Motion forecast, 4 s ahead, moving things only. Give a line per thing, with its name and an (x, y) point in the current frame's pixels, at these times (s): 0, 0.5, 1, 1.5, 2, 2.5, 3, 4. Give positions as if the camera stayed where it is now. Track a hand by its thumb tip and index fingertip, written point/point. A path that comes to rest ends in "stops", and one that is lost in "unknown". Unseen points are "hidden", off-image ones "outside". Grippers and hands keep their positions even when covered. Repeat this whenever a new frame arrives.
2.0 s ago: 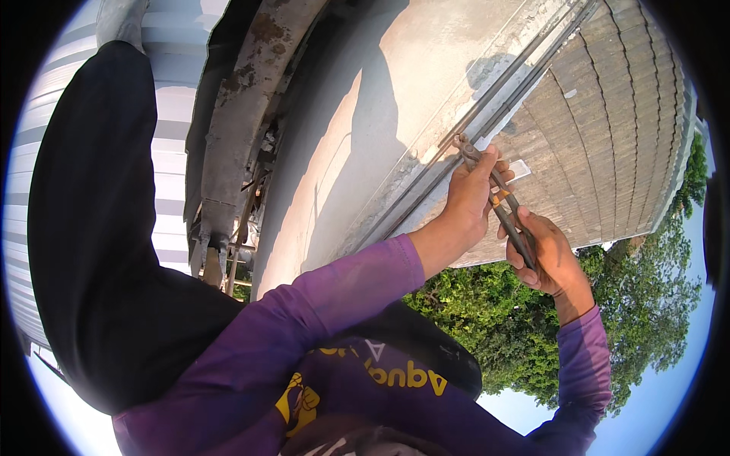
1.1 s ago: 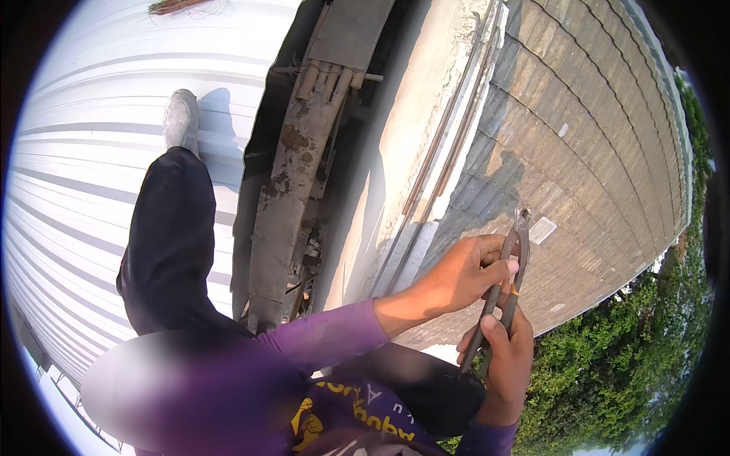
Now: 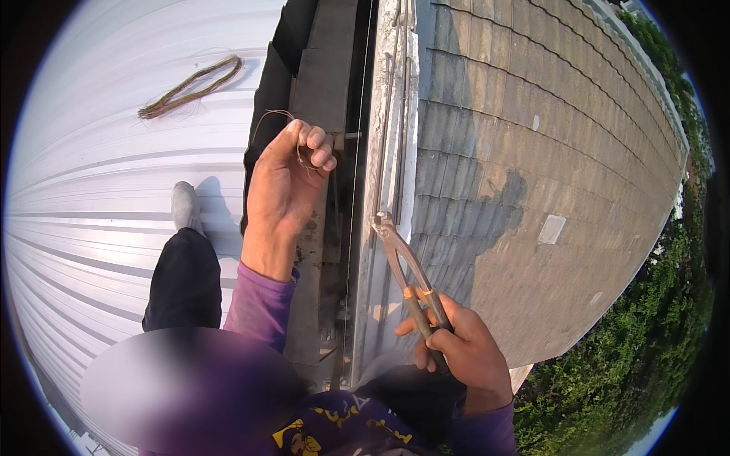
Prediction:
metal pincers with black and orange grips: (415, 285) (568, 264) (528, 228) (510, 217) (515, 229) (450, 180) (543, 35) hidden
looped bundle of rusty tie wire: (194, 88) (194, 88) (194, 88) (194, 88) (216, 103) (353, 328) hidden hidden
left hand: (290, 122)/(297, 144) (398, 204)/(387, 216) (191, 105)/(182, 81) (202, 115)/(194, 89) (199, 119)/(198, 116) (165, 166)/(169, 181) (80, 65)/(115, 91) unknown
right hand: (436, 341)/(414, 294) (523, 292)/(535, 261) (485, 265)/(490, 257) (472, 259)/(475, 251) (472, 264)/(479, 263) (405, 247)/(424, 243) (117, 440)/(281, 284) unknown

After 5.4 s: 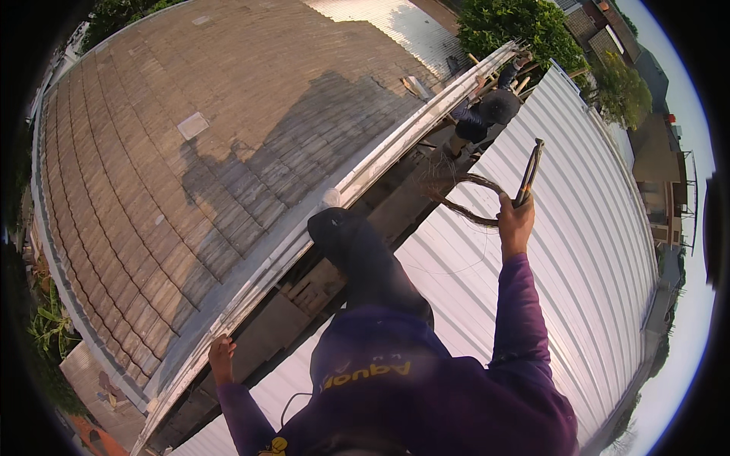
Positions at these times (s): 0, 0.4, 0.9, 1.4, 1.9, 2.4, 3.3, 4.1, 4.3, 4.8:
metal pincers with black and orange grips: (528, 180) (506, 151) (582, 157) (519, 268) (601, 335) (630, 300) (550, 291) (528, 230) (516, 225) (505, 214)
looped bundle of rusty tie wire: (470, 198) (461, 162) (531, 139) (475, 257) (543, 297) (584, 258) (511, 262) (498, 210) (484, 205) (478, 199)
left hand: (221, 338)/(222, 335) (106, 205)/(108, 202) (133, 79)/(132, 84) (154, 103)/(154, 112) (299, 17)/(291, 27) (289, 41)/(280, 50) (344, 34)/(335, 42) (380, 10)/(374, 15) (357, 47)/(349, 52) (378, 52)/(372, 58)
right hand: (503, 194)/(513, 200) (487, 160)/(499, 166) (558, 156)/(563, 166) (498, 265)/(505, 276) (583, 323)/(581, 335) (615, 287)/(613, 302) (535, 276)/(536, 293) (512, 220)/(517, 234) (501, 216)/(506, 230) (489, 206)/(494, 220)

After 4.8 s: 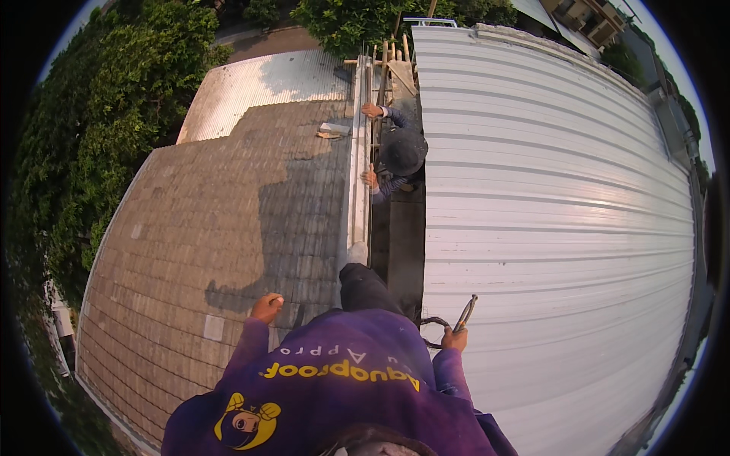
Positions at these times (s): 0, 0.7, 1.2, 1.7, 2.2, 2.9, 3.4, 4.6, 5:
metal pincers with black and orange grips: (463, 318) (464, 322) (466, 320) (460, 327) (477, 329) (473, 283) (480, 270) (464, 275) (468, 273)
looped bundle of rusty tie wire: (433, 331) (433, 332) (434, 328) (431, 338) (442, 333) (441, 284) (446, 278) (436, 282) (438, 280)
left hand: (280, 298)/(281, 297) (277, 306)/(277, 305) (275, 306)/(275, 304) (274, 302)/(276, 302) (239, 417)/(265, 406) (218, 231)/(229, 241) (309, 180)/(313, 175) (360, 161)/(356, 159) (324, 162)/(319, 166)
right hand: (445, 327)/(456, 330) (446, 329)/(457, 333) (448, 327)/(458, 330) (441, 335)/(452, 338) (456, 332)/(464, 337) (455, 285)/(461, 293) (460, 276)/(469, 283) (445, 280)/(453, 288) (449, 279)/(456, 285)

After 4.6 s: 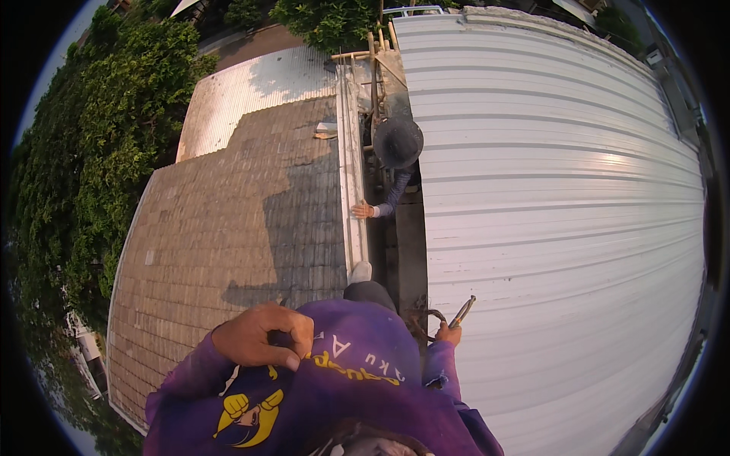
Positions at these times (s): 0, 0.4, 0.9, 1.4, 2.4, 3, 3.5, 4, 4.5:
metal pincers with black and orange grips: (461, 315) (465, 311) (480, 314) (483, 291) (494, 266) (512, 77) (507, 60) (500, 107) (501, 117)
looped bundle of rusty tie wire: (432, 323) (436, 319) (445, 320) (446, 291) (459, 271) (458, 65) (447, 64) (488, 96) (497, 113)
left hand: (299, 372)/(298, 356) (291, 280)/(289, 278) (257, 300)/(256, 302) (249, 238)/(249, 242) (251, 243)/(251, 249) (250, 166)/(251, 172) (282, 138)/(284, 141) (277, 214)/(278, 218) (377, 169)/(354, 178)
right hand: (441, 322)/(450, 327) (446, 317)/(453, 323) (459, 319)/(466, 325) (465, 295)/(474, 302) (477, 274)/(487, 280) (497, 90)/(507, 97) (494, 73)/(505, 73) (506, 118)/(511, 114) (509, 129)/(513, 126)

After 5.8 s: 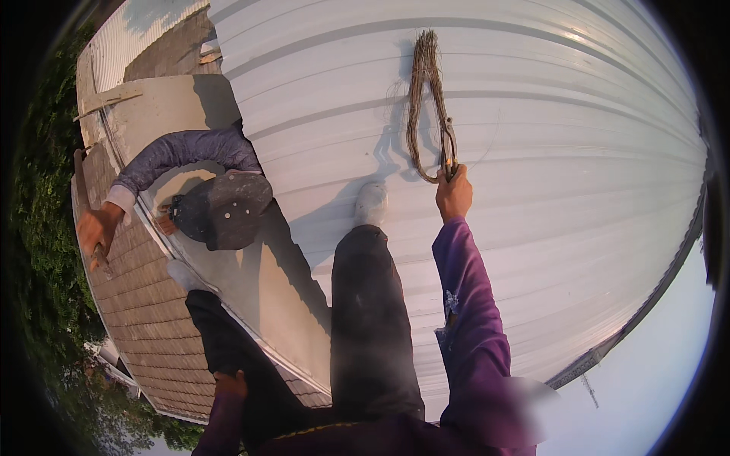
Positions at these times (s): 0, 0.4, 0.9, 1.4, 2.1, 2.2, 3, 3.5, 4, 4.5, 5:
metal pincers with black and orange grips: (449, 154) (475, 118) (484, 118) (468, 126) (459, 133) stops
steel bending bar with notched end: (88, 211) (88, 211) (88, 211) (88, 211) (34, 209) (35, 199) (47, 191) (56, 178) (84, 204) (104, 216) (142, 189)
left hand: (241, 372)/(213, 372) (240, 376)/(212, 376) (249, 375)/(221, 379) (250, 367)/(224, 372) (249, 288)/(246, 281) (243, 290)/(242, 281) (177, 285)/(182, 270) (156, 294)/(163, 276) (141, 299)/(149, 285) (104, 273)/(114, 261) (101, 293)/(116, 278)
right hand: (442, 173)/(453, 172) (465, 136)/(476, 136) (473, 136)/(486, 135) (456, 143)/(473, 132) unknown

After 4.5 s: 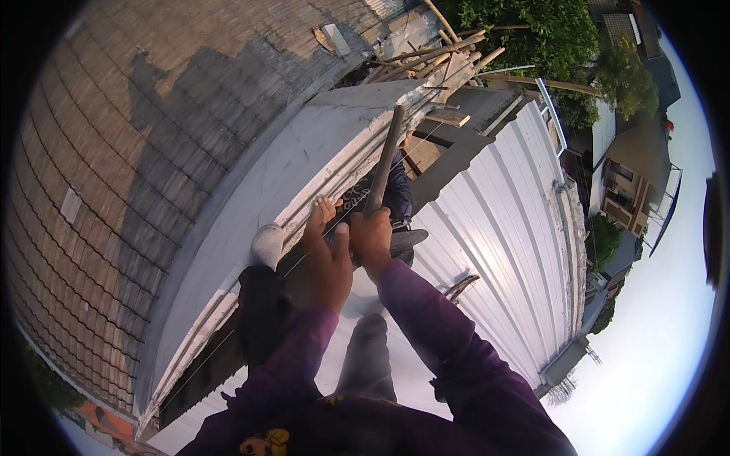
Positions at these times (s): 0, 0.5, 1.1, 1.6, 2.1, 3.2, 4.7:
steel bending bar with notched end: (380, 182) (348, 169) (349, 165) (348, 174) (304, 235) (419, 336) (511, 326)
left hand: (345, 228)/(323, 208) (315, 234)/(302, 220) (308, 270)/(309, 259) (313, 273)/(311, 263) (315, 281)/(305, 267) (408, 316)/(408, 317) (484, 324)/(478, 311)
right hand: (357, 212)/(375, 214) (304, 208)/(323, 206) (307, 196)/(321, 203) (308, 205)/(336, 201) (280, 262)/(289, 259) (473, 385)/(436, 353) (560, 316)/(497, 307)

